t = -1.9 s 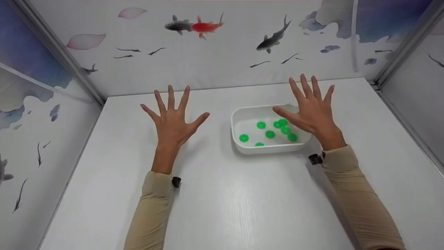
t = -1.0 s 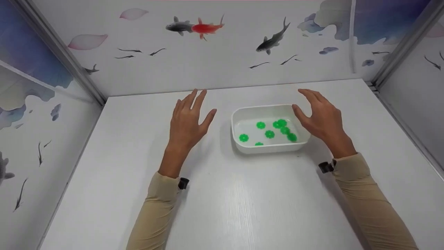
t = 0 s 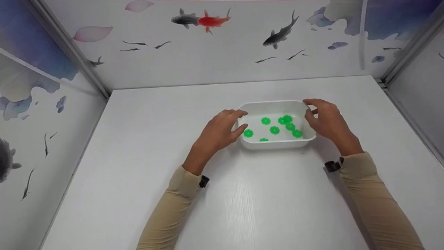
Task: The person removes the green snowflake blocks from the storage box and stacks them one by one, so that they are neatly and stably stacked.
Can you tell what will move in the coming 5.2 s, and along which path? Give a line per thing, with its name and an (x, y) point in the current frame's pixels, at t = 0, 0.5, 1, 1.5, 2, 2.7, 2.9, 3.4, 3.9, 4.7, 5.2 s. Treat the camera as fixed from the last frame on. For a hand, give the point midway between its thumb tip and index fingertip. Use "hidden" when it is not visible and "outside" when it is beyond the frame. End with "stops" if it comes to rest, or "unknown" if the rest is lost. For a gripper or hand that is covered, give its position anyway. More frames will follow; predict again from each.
green snowflake block: (248, 133) (248, 133) hidden hidden hidden hidden hidden hidden hidden (256, 121) (243, 118)
left hand: (250, 122) (260, 128) (256, 130) (256, 130) (257, 130) (257, 131) (258, 131) (258, 130) (258, 130) (261, 122) (249, 119)

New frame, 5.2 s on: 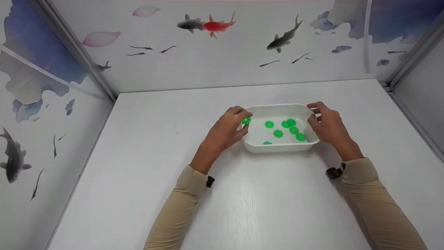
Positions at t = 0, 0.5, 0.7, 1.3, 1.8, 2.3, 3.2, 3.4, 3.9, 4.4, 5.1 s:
green snowflake block: (246, 121) (232, 122) (227, 123) (221, 135) stops
left hand: (253, 122) (239, 124) (235, 124) (229, 135) (227, 135) (226, 135) (228, 121) (232, 118) (249, 119) (271, 124) (283, 128)

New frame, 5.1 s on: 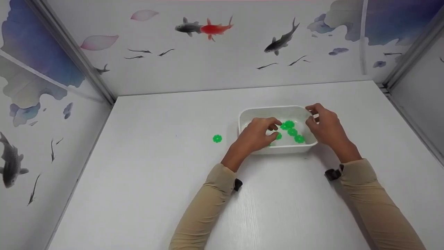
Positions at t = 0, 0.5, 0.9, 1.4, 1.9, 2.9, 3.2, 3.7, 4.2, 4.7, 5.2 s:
green snowflake block: (277, 136) (277, 136) (277, 136) (277, 135) (277, 134) (275, 127) (270, 127) (256, 126) (239, 122) (227, 124) (221, 128)
left hand: (282, 130) (284, 134) (282, 133) (281, 134) (280, 135) (280, 128) (276, 129) (262, 128) (245, 124) (234, 126) (227, 131)

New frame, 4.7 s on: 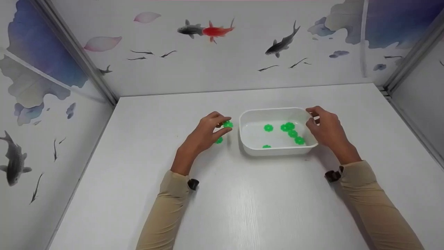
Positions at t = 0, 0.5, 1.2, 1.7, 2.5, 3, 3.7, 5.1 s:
green snowflake block: (228, 125) (221, 129) (217, 137) (217, 137) (218, 139) (217, 139) (218, 139) hidden
left hand: (235, 127) (228, 132) (224, 138) (224, 139) (223, 140) (224, 140) (224, 140) (256, 127)

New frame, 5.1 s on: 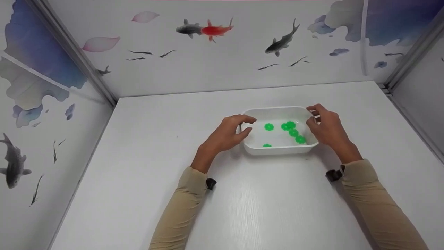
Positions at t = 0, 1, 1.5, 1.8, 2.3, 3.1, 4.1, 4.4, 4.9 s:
left hand: (256, 126) (270, 123) (272, 123) (274, 124) stops

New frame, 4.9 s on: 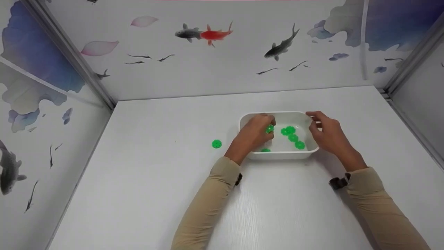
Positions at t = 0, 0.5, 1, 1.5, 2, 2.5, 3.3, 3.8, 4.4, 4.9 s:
green snowflake block: (270, 129) (268, 131) (262, 131) (255, 135) (246, 135) (237, 132) (218, 134) (215, 140) stops
left hand: (277, 130) (275, 132) (269, 133) (262, 137) (252, 138) (244, 135) (226, 135) (224, 141) stops

